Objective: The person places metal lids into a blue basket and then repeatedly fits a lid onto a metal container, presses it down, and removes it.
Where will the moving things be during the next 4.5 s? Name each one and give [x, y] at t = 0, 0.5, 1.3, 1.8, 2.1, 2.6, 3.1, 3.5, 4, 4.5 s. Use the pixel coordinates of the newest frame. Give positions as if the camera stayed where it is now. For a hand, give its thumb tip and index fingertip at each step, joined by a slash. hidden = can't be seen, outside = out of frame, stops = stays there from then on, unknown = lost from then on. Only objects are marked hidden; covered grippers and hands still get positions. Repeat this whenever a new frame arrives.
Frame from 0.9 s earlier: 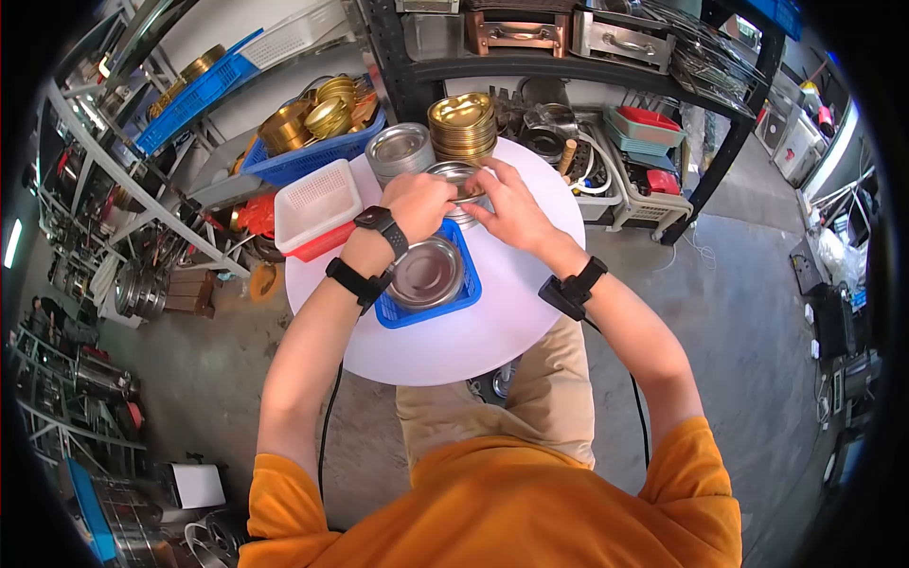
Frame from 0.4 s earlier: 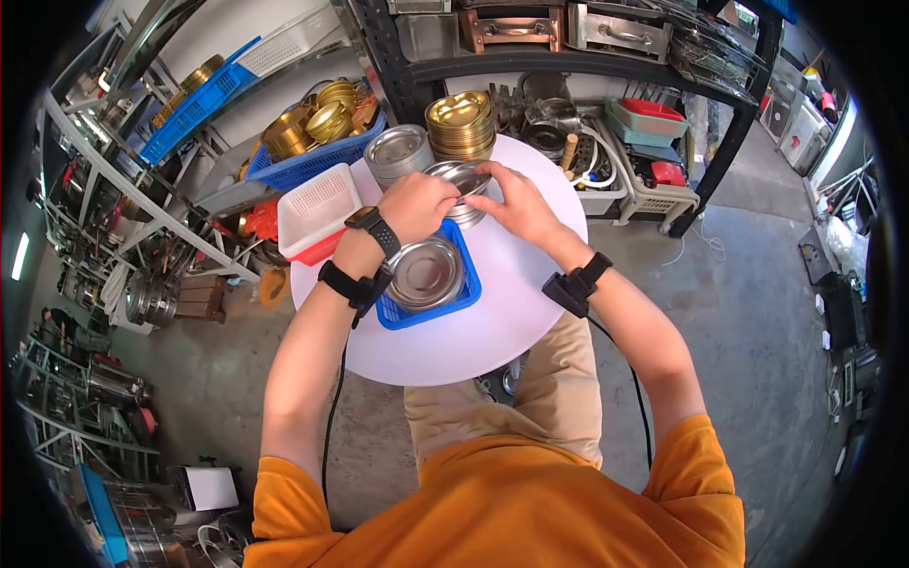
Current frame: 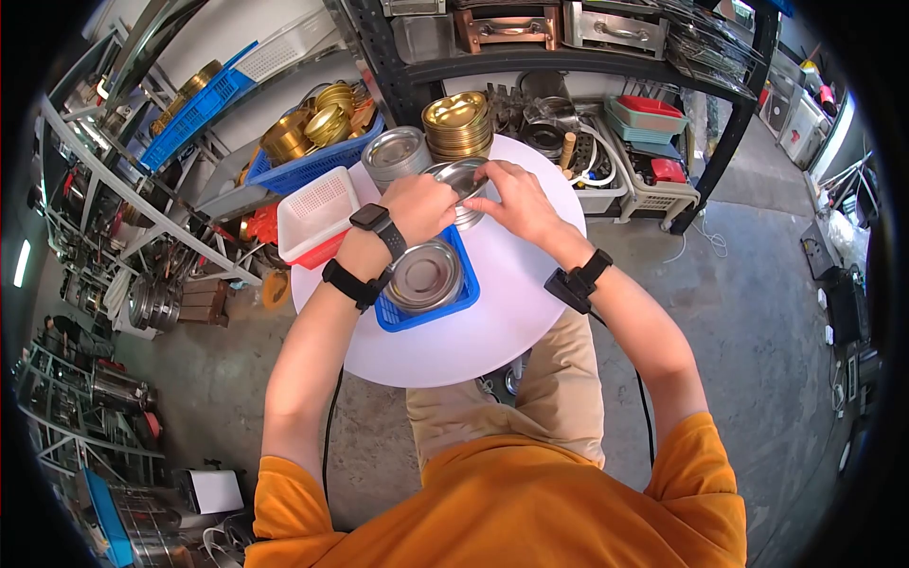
round silver metal lid: hidden [453, 185] [443, 187] [412, 267] [415, 274] hidden hidden hidden hidden hidden
round silver metal lid: [459, 180] [469, 174] [463, 178] [456, 176] [423, 213] [416, 271] stops
left hand: [447, 209]/[446, 208] [450, 207]/[444, 207] [436, 193]/[431, 191] [410, 307]/[402, 295] [422, 324]/[408, 302] [412, 316]/[401, 295] [411, 317]/[401, 296] [412, 318]/[401, 297] [407, 282]/[392, 248] [438, 223]/[437, 209]
right hand: [467, 204]/[479, 175] [469, 203]/[482, 176] [466, 204]/[491, 154] [471, 195]/[481, 183] [450, 235]/[457, 216] [448, 281]/[443, 252] [467, 206]/[460, 200] stops

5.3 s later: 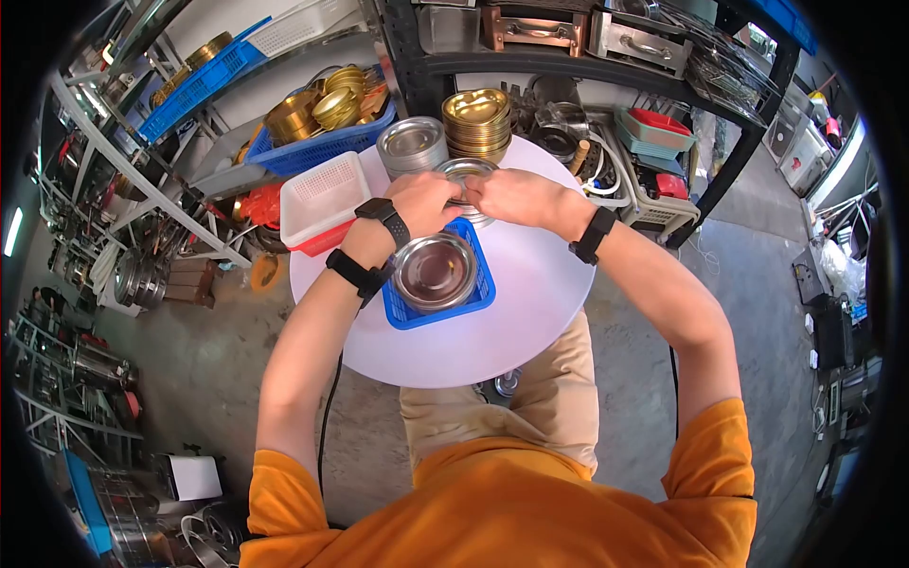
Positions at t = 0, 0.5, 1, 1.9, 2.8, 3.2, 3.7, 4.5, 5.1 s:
round silver metal lid: [464, 182] [443, 214] [434, 268] [431, 269] hidden hidden hidden hidden hidden
round silver metal lid: hidden [465, 183] [465, 183] [460, 185] [428, 268] stops
round silver metal lid: hidden hidden hidden hidden [460, 186] [460, 186] [461, 185] [462, 184] [483, 180]
left hand: [455, 213]/[454, 200] [428, 239]/[425, 226] [432, 320]/[414, 300] [431, 321]/[411, 302] [433, 321]/[416, 286] [432, 321]/[416, 289] [431, 321]/[416, 289] [444, 264]/[431, 230] [457, 204]/[452, 205]
right hand: [488, 201]/[480, 195] [479, 227]/[476, 218] [484, 225]/[485, 216] [494, 203]/[493, 200] [455, 297]/[458, 286] [487, 203]/[483, 199] [489, 200]/[486, 200] [485, 207]/[481, 202] [487, 199]/[487, 197]

